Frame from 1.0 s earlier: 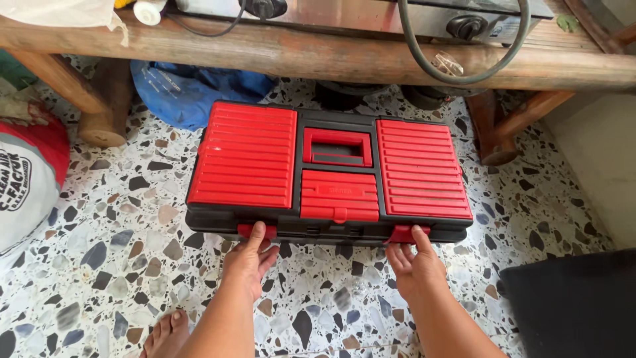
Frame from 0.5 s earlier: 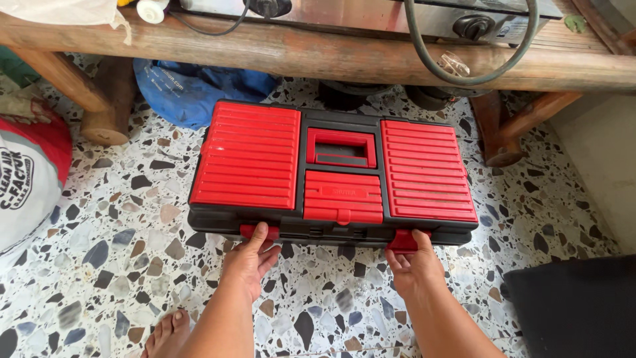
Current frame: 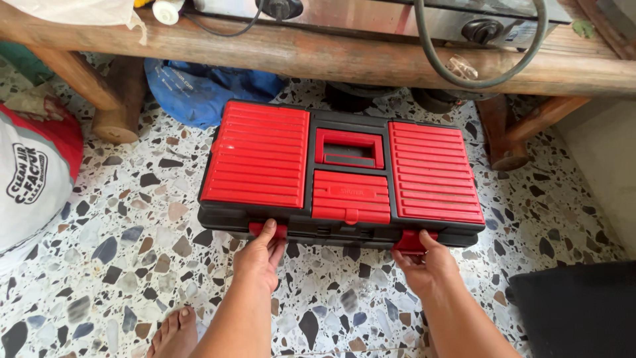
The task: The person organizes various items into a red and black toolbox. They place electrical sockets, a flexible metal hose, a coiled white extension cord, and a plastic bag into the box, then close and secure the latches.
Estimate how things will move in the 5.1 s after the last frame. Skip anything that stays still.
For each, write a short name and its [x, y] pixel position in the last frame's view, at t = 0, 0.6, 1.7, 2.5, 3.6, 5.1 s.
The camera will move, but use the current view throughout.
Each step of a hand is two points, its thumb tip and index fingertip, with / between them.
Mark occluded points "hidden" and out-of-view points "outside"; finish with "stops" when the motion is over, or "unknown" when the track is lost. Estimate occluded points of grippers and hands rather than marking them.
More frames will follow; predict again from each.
red and black toolbox: [342, 175] [343, 175] [342, 178] [343, 164] [354, 142] [354, 142]
left hand: [274, 222]/[272, 229] [275, 224]/[273, 230] [277, 196]/[271, 212] [282, 183]/[274, 203] [319, 197]/[290, 138] unknown
right hand: [425, 233]/[417, 234] [423, 235]/[415, 239] [436, 210]/[418, 219] [427, 199]/[417, 211] [375, 189]/[369, 150] unknown

